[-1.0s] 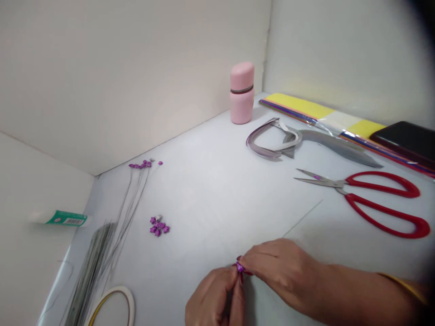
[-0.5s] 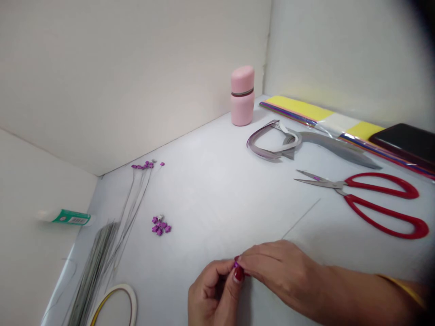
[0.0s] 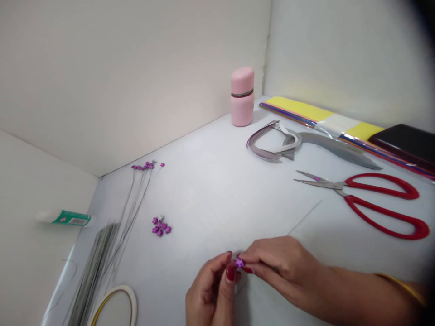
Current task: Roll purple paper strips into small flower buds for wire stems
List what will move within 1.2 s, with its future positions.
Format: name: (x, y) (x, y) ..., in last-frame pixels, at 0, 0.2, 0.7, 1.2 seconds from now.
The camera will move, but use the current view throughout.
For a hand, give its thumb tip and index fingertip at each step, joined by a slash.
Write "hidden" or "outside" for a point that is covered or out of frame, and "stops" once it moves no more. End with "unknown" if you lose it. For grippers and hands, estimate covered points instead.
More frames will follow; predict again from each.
left hand: (231, 267)/(232, 258) (238, 277)/(240, 265) (238, 279)/(241, 263) (234, 274)/(239, 267)
right hand: (251, 264)/(243, 275) (246, 269)/(245, 280) (240, 269)/(250, 288) (241, 267)/(242, 277)

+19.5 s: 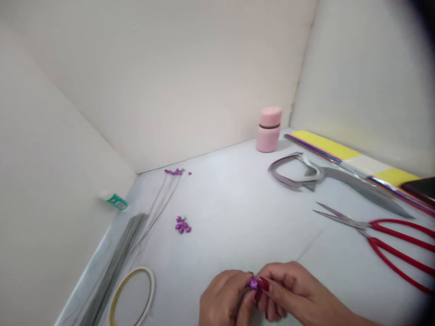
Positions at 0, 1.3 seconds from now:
right hand: (259, 286)/(261, 308) (263, 292)/(257, 295)

